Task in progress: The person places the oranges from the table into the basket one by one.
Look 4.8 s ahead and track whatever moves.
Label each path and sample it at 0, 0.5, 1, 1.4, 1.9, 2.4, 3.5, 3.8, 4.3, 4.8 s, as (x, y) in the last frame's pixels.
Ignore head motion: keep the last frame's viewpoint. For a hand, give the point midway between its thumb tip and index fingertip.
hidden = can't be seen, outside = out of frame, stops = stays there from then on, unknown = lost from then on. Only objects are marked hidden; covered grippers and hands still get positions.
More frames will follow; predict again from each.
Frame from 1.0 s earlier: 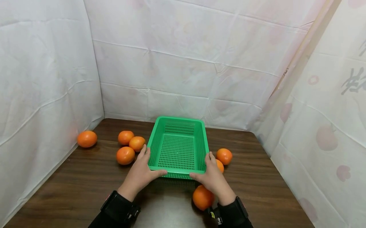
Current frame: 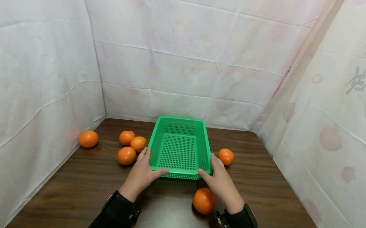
orange: (204, 201) (204, 201) (203, 202) (203, 203) (207, 195) (210, 187) (209, 170) (207, 165) (201, 159) (197, 155)
right hand: (206, 162) (207, 180) (191, 204) (192, 209) (197, 198) (202, 186) (202, 168) (200, 162) (194, 155) (194, 154)

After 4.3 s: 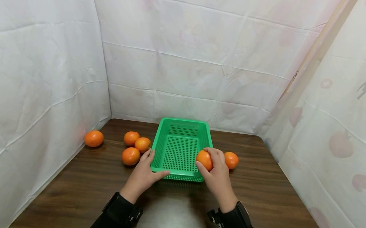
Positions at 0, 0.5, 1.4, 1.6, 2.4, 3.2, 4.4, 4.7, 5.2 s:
orange: (205, 161) (201, 157) (198, 156) (197, 157) (195, 158) (194, 161) hidden hidden (196, 163)
right hand: (199, 158) (198, 156) (193, 155) (192, 155) (190, 157) (187, 159) (189, 167) (189, 166) (197, 158)

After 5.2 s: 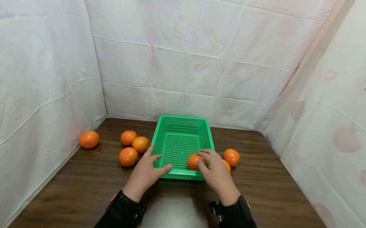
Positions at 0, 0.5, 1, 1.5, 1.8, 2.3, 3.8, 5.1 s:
orange: (224, 168) (224, 168) (220, 172) (219, 173) (225, 170) (229, 167) (198, 156) (182, 159)
right hand: (197, 157) (223, 163) (213, 174) (212, 176) (217, 171) (226, 165) (194, 153) (177, 157)

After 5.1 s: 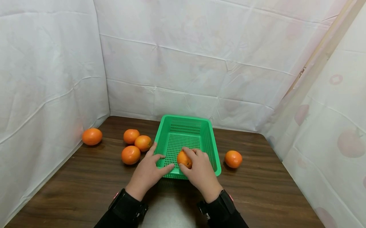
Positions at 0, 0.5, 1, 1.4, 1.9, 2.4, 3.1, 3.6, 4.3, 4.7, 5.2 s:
orange: (185, 159) (183, 160) (181, 162) (179, 162) (179, 163) (180, 164) (181, 162) stops
right hand: (180, 157) (177, 158) (173, 162) (171, 163) (171, 164) (174, 162) (185, 153) (225, 138) (223, 156) (224, 159) (225, 150)

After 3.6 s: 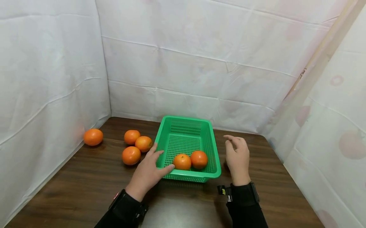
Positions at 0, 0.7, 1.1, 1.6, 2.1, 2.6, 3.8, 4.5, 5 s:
orange: (232, 159) (230, 159) (228, 161) (231, 155) (228, 148) (218, 146) (201, 163) (196, 162) (195, 163)
right hand: (225, 139) (223, 157) (225, 160) (225, 151) (230, 141) (213, 143) (194, 161) (189, 163) (187, 164)

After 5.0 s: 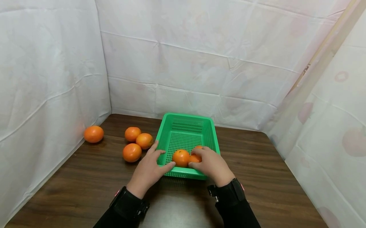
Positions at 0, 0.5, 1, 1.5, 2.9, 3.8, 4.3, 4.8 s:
orange: (94, 134) (94, 134) (94, 134) (94, 134) (94, 134) (97, 133) (102, 140) (101, 145)
left hand: (169, 159) (169, 159) (169, 159) (169, 159) (127, 124) (94, 133) (103, 138) (104, 139)
right hand: (189, 162) (188, 164) (191, 159) (209, 151) (210, 155) stops

